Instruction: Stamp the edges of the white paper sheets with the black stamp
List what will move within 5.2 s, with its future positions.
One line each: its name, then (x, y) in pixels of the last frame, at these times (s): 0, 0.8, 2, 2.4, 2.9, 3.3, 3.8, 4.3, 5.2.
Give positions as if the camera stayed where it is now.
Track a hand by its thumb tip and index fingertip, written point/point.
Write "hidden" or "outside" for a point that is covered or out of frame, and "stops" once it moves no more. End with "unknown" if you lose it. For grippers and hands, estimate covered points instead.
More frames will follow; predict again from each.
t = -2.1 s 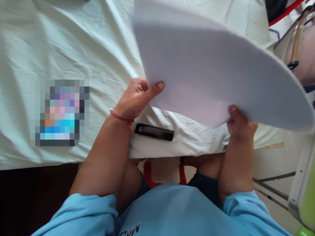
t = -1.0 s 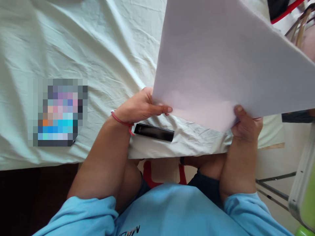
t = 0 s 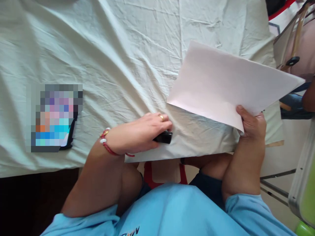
stack of white paper sheets: (227, 85) (222, 93) (224, 81) (215, 76) (215, 76) (214, 74) (211, 67) (212, 67) (216, 56)
black stapler-like stamp: (157, 136) (149, 107) (151, 125) stops
left hand: (156, 143)/(168, 137) (160, 107)/(160, 106) (159, 94)/(154, 102) (166, 103)/(154, 106) (164, 94)/(146, 108) (164, 88)/(144, 105) (154, 76)/(143, 99) (147, 69)/(143, 94) (155, 80)/(145, 80)
right hand: (236, 106)/(243, 102) (233, 110)/(240, 107) (241, 102)/(245, 100) (239, 102)/(241, 101) (236, 100)/(239, 100) (236, 100)/(238, 100) (236, 101)/(238, 100) (235, 102)/(238, 100) (237, 107)/(245, 100)

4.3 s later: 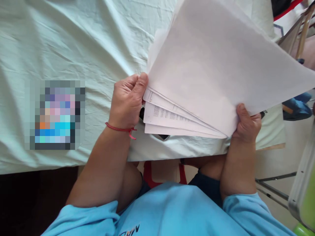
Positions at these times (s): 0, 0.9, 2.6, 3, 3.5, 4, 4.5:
stack of white paper sheets: (217, 67) (222, 56) (208, 108) (220, 74) (224, 60) (225, 60) (228, 63)
left hand: (152, 68)/(146, 93) (159, 79)/(148, 79) (167, 92)/(164, 87) (168, 82)/(162, 88) (169, 92)/(156, 102) (170, 99)/(163, 103) (170, 100)/(164, 101)
right hand: (239, 104)/(241, 102) (240, 108)/(248, 102) (224, 113)/(238, 106) (233, 107)/(243, 104) (236, 105)/(245, 100) stops

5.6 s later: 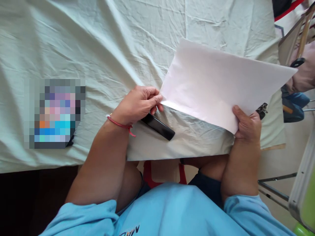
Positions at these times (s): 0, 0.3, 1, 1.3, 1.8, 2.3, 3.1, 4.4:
stack of white paper sheets: (220, 84) (222, 86) (231, 108) (228, 116) (226, 114) (226, 110) (234, 68) (213, 80)
black stapler-like stamp: (158, 126) (158, 126) (159, 124) (159, 125) (160, 117) (161, 118) (161, 132) (161, 132)
left hand: (168, 99)/(161, 107) (167, 100)/(161, 107) (164, 123)/(164, 123) (162, 133)/(168, 123) (165, 122)/(166, 118) (166, 121)/(162, 118) (169, 100)/(161, 107) (170, 93)/(159, 96)
right hand: (233, 106)/(238, 104) (234, 110)/(239, 107) (247, 125)/(253, 122) (245, 128)/(248, 125) (241, 126)/(244, 122) (241, 123)/(245, 120) (248, 106)/(257, 104) (234, 99)/(238, 99)

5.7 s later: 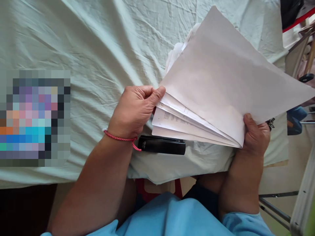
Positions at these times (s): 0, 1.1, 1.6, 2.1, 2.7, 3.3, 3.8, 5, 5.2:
stack of white paper sheets: (224, 82) (225, 75) (224, 120) (239, 89) (243, 62) (244, 62) (240, 98) (240, 86) (242, 86)
left hand: (168, 88)/(157, 106) (165, 95)/(157, 83) (171, 97)/(172, 89) (177, 93)/(173, 102) (187, 83)/(169, 108) (186, 93)/(176, 101) (181, 93)/(177, 99) (170, 102)/(168, 105) (176, 124)/(174, 118)
right hand: (245, 112)/(247, 112) (240, 121)/(252, 114) (238, 116)/(242, 113) (233, 119)/(248, 114) (245, 118)/(254, 115) (247, 118)/(259, 114) (241, 119)/(253, 114) (245, 115)/(253, 111) (246, 114)/(254, 112)

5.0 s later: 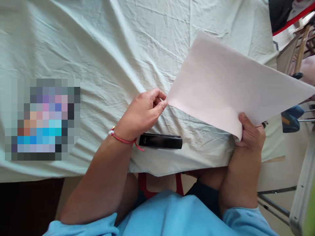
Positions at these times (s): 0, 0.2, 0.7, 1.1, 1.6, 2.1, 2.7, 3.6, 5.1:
stack of white paper sheets: (231, 85) (235, 85) (235, 84) (223, 98) (221, 99) (225, 97) (224, 85) (224, 82) (217, 81)
black stapler-like stamp: (160, 141) (160, 141) (150, 115) (145, 108) (148, 113) (152, 120) (157, 132) stops
left hand: (168, 102)/(166, 105) (174, 122)/(171, 117) (153, 117)/(162, 115) (153, 104)/(154, 105) (158, 109)/(158, 113) (162, 117)/(158, 122) (176, 108)/(164, 110) (168, 96)/(155, 112) (169, 89)/(152, 98)
right hand: (239, 112)/(247, 109) (240, 112)/(248, 110) (241, 111)/(249, 109) (234, 116)/(240, 112) (231, 116)/(238, 112) (238, 113)/(242, 111) (242, 114)/(248, 110) (243, 111)/(246, 110) (241, 113)/(242, 110)

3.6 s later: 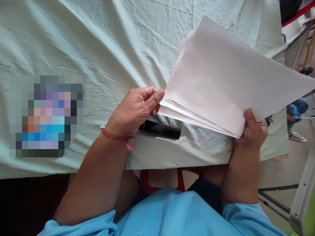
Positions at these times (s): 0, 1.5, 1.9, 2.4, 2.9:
stack of white paper sheets: (229, 79) (222, 77) (222, 78) (250, 62) (241, 60)
left hand: (171, 93)/(158, 110) (172, 86)/(154, 96) (170, 78)/(152, 100) (171, 104)/(168, 97) (165, 93)/(158, 76)
right hand: (248, 109)/(250, 107) (246, 111)/(247, 108) (245, 110)/(246, 108) (257, 109)/(259, 106) (248, 114)/(253, 110)

